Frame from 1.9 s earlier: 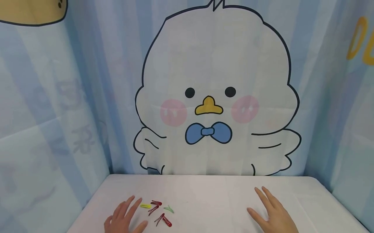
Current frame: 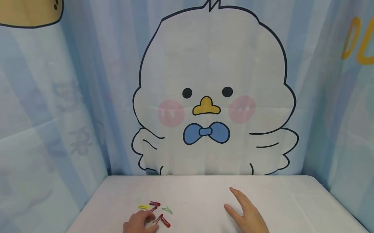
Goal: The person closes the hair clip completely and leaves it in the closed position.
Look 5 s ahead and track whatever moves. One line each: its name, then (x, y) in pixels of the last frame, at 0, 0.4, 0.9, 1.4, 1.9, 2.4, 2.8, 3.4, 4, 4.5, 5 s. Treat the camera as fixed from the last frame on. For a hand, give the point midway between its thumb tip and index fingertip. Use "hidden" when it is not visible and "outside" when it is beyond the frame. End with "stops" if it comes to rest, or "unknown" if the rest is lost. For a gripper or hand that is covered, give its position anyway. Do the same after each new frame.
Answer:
red snap hair clip: (158, 219) (158, 219) (157, 217) (157, 212) (169, 204) (182, 205) (190, 205) (198, 208) (200, 210) (203, 208) (203, 206)
left hand: (159, 221) (157, 221) (156, 218) (155, 212) (168, 204) (180, 204) (188, 205) (196, 208) (199, 209) (199, 205) (195, 196)
right hand: (227, 194) (227, 194) (228, 193) (226, 193) (223, 193) (220, 195) (215, 197) (206, 204) (205, 208) (208, 206) (208, 204)

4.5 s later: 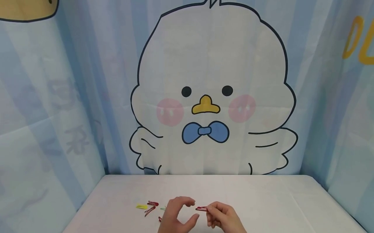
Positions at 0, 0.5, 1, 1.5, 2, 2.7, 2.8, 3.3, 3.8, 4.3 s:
left hand: (198, 206) (194, 196) (198, 202) (197, 205) stops

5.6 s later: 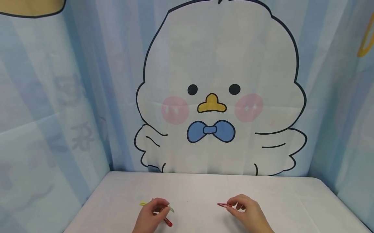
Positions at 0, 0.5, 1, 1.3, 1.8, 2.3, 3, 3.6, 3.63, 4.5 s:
red snap hair clip: (224, 205) (230, 203) (236, 201) (237, 203) (239, 206) stops
red snap hair clip: (168, 221) (168, 221) (168, 221) (168, 221) (168, 221) (167, 222) (169, 218) (170, 212) (171, 212) (185, 206)
left hand: (171, 204) (166, 204) (165, 205) (165, 210) (165, 213) (164, 214) (165, 214) (167, 209) (167, 209) (181, 203)
right hand: (227, 204) (233, 203) (239, 201) (240, 202) (241, 204) (241, 205) (242, 202) (243, 198) (243, 198) (230, 196)

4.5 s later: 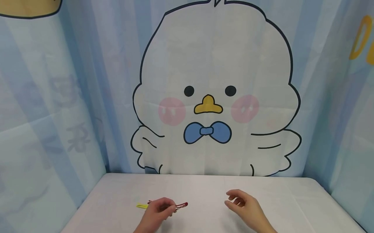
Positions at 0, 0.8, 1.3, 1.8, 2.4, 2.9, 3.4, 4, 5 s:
red snap hair clip: (181, 206) (191, 204) (198, 207) (199, 209) (200, 207) (199, 208) stops
left hand: (178, 204) (187, 202) (193, 204) stops
right hand: (226, 197) (209, 201) (204, 204) (203, 205) (204, 205) (203, 207) (203, 208) stops

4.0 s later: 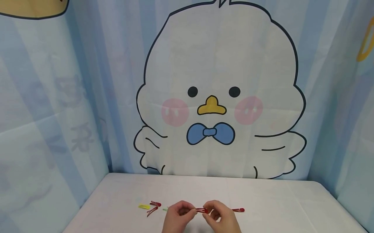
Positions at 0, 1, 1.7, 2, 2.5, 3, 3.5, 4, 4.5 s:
red snap hair clip: (202, 210) (202, 212) (204, 212) (211, 209) (224, 208) (231, 208) (234, 213) (235, 219) (236, 219)
left hand: (196, 206) (196, 206) (189, 205) (181, 202) (167, 203) (156, 201) (150, 203) (150, 206) (151, 210)
right hand: (203, 209) (205, 212) (208, 211) (214, 209) (228, 209) (233, 207) (237, 212) (239, 217) (239, 217)

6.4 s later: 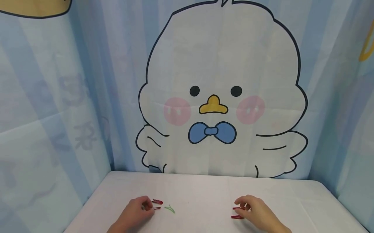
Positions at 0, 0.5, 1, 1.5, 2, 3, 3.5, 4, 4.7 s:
red snap hair clip: (155, 208) (156, 209) (155, 209) (157, 207) (164, 202) (189, 199) (198, 202) (201, 207) (201, 206)
left hand: (154, 208) (154, 207) (154, 208) (155, 207) (162, 202) (186, 197) (194, 199) (199, 204) (199, 201)
right hand: (234, 207) (234, 206) (234, 204) (230, 201) (225, 199) (212, 201) (207, 202) stops

